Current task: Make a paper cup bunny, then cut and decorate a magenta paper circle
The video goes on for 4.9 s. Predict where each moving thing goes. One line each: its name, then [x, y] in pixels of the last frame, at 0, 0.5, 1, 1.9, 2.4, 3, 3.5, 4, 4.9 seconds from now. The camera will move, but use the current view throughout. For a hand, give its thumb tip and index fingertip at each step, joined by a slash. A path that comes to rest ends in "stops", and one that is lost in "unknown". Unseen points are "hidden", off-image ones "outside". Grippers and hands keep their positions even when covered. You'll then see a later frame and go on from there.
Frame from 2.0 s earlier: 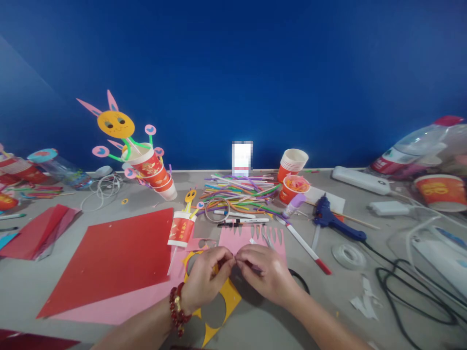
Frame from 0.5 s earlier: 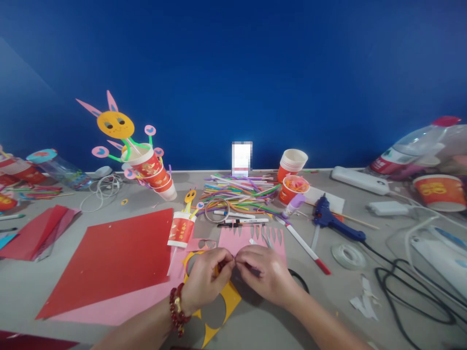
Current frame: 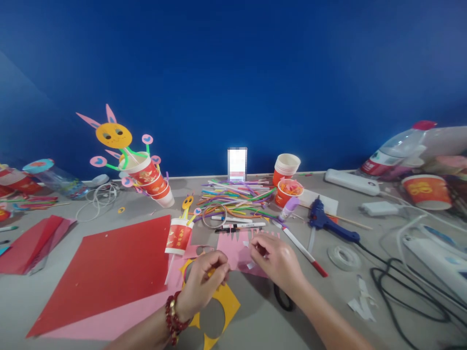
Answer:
red paper cup bunny with yellow arms: [180, 234] [180, 234] [180, 234] [180, 234] [180, 234] [180, 234] [182, 233] [200, 237] [254, 291]
small pink paper circle with blue heart: [228, 264] [231, 261] [234, 260] [234, 270] [236, 269] [234, 257] [237, 254] [249, 245] [258, 243]
left hand: [227, 264]/[226, 276] [225, 260]/[222, 268] [228, 258]/[226, 262] [230, 262]/[228, 263] [232, 266]/[228, 271] [226, 256]/[224, 262] [178, 226]/[171, 218] [202, 243]/[180, 212] [252, 321]/[251, 268]
right hand: [252, 247]/[254, 256] [243, 256]/[244, 262] [238, 258]/[243, 264] [242, 269]/[243, 273] [237, 259]/[238, 260] [237, 256]/[243, 261] [241, 254]/[248, 260] [255, 246]/[259, 253] [267, 246]/[271, 247]

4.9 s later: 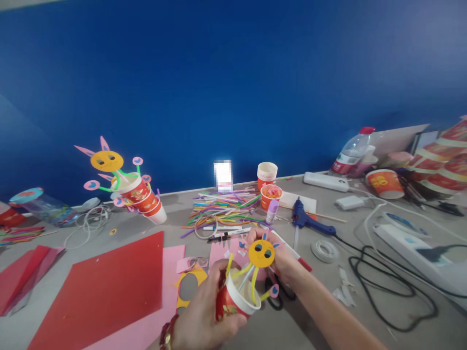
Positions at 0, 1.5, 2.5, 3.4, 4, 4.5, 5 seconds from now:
red paper cup bunny with yellow arms: [242, 290] [246, 300] [246, 303] [234, 288] [220, 263] [222, 274] [223, 272]
small pink paper circle with blue heart: [242, 244] [238, 262] [238, 261] [218, 248] [199, 238] [197, 250] [197, 248]
left hand: [241, 319]/[238, 269] [253, 341]/[245, 284] [254, 342]/[246, 282] [236, 313]/[232, 265] [222, 280]/[211, 245] [195, 248]/[201, 250] [202, 250]/[202, 249]
right hand: [250, 246]/[254, 247] [240, 261]/[247, 259] [237, 270]/[241, 261] [248, 228]/[240, 245] [226, 294]/[217, 243] [225, 298]/[218, 249] [226, 292]/[219, 247]

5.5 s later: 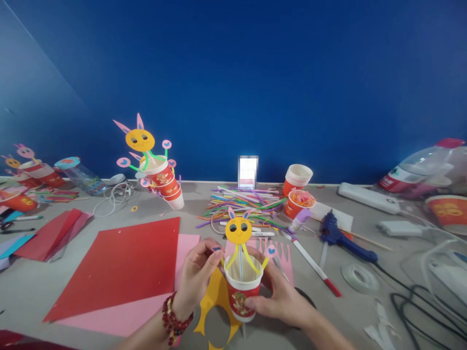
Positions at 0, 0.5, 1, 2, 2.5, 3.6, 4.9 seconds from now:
red paper cup bunny with yellow arms: [243, 277] [241, 279] [241, 279] [241, 278] [243, 275] [238, 266] [242, 274]
small pink paper circle with blue heart: [217, 249] [214, 249] [216, 250] [215, 247] [217, 244] [216, 232] [223, 235]
left hand: [220, 249]/[220, 254] [218, 248]/[217, 258] [213, 245]/[217, 257] [220, 251]/[220, 257] [223, 253]/[226, 255] [240, 278]/[236, 245] [242, 287]/[236, 250]
right hand: [247, 302]/[239, 248] [245, 306]/[238, 251] [246, 306]/[239, 251] [246, 304]/[238, 248] [248, 300]/[240, 247] [255, 274]/[248, 242] [268, 253]/[272, 263]

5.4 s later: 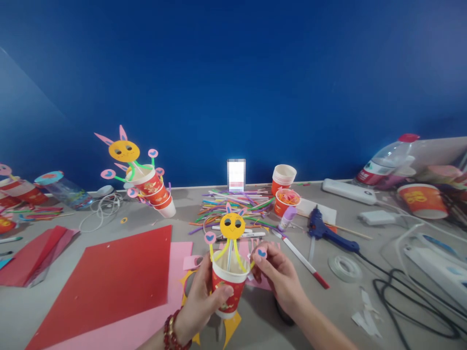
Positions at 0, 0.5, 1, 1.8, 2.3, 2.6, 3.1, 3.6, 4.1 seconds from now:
red paper cup bunny with yellow arms: [230, 274] [228, 272] [214, 262] [237, 240] [224, 227] [221, 225] [233, 235] stops
small pink paper circle with blue heart: [210, 238] [209, 236] [188, 230] [212, 207] [195, 196] [192, 193] [204, 204] [208, 208] [207, 207]
left hand: [231, 284]/[227, 251] [226, 281]/[224, 251] [210, 273]/[210, 247] [246, 251]/[240, 236] [229, 236]/[226, 222] [227, 232]/[222, 219] [242, 248]/[236, 233] [247, 250]/[239, 230] [247, 250]/[237, 224]
right hand: [254, 255]/[258, 261] [253, 259]/[249, 257] [221, 325]/[221, 310] [230, 279]/[233, 298] [224, 291]/[231, 312] [224, 293]/[230, 311] [229, 283]/[234, 304] [233, 274]/[232, 294] [234, 276]/[231, 296]

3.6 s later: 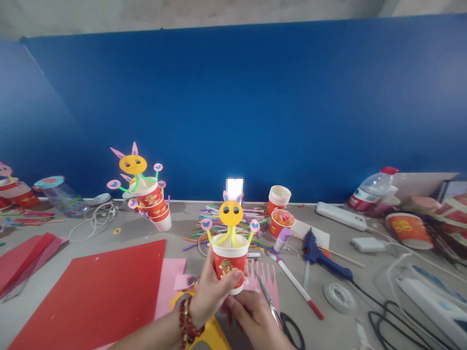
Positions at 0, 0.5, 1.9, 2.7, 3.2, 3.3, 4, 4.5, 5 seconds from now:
red paper cup bunny with yellow arms: [231, 253] [231, 254] [233, 256] [233, 255] [214, 242] [215, 243] [235, 261] stops
small pink paper circle with blue heart: [206, 224] [206, 223] [210, 228] [209, 227] [188, 211] [187, 213] [212, 231] stops
left hand: [242, 270]/[235, 248] [242, 269]/[234, 242] [242, 270]/[234, 252] [244, 274]/[234, 253] [222, 248]/[216, 230] [224, 251]/[219, 232] [248, 281]/[238, 263] [241, 271]/[233, 249] [242, 274]/[234, 255]
right hand: [227, 296]/[224, 319] [227, 297]/[223, 321] [229, 297]/[226, 321] [229, 295]/[229, 320] [219, 309]/[220, 335] [222, 304]/[223, 333] [235, 295]/[234, 318] [233, 297]/[232, 322] [233, 298]/[227, 319]

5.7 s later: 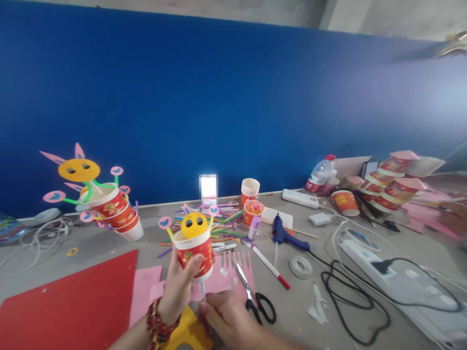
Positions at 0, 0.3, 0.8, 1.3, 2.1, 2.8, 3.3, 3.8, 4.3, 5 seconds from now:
red paper cup bunny with yellow arms: [194, 247] [187, 243] [211, 256] [213, 248] [199, 235] [201, 224] [194, 220] [197, 226] [193, 224] [201, 232]
small pink paper circle with blue heart: [165, 222] [156, 216] [186, 231] [191, 225] [179, 219] [181, 209] [173, 206] [177, 206] [173, 204] [186, 207]
black-handled scissors: [250, 293] [250, 293] [250, 293] [250, 293] [250, 293] [250, 293] [252, 297] hidden hidden [232, 283]
left hand: [202, 252]/[198, 235] [192, 245]/[191, 227] [218, 270]/[212, 249] [221, 273]/[215, 246] [204, 250]/[205, 248] [203, 242]/[205, 234] [197, 236]/[200, 227] [200, 245]/[201, 226] [195, 241]/[200, 223] [199, 248]/[206, 234]
right hand: [203, 300]/[202, 327] [200, 304]/[201, 330] [210, 292]/[206, 310] [214, 282]/[216, 300] [213, 274]/[212, 285] [221, 264]/[223, 276] [263, 309]/[265, 307] unknown

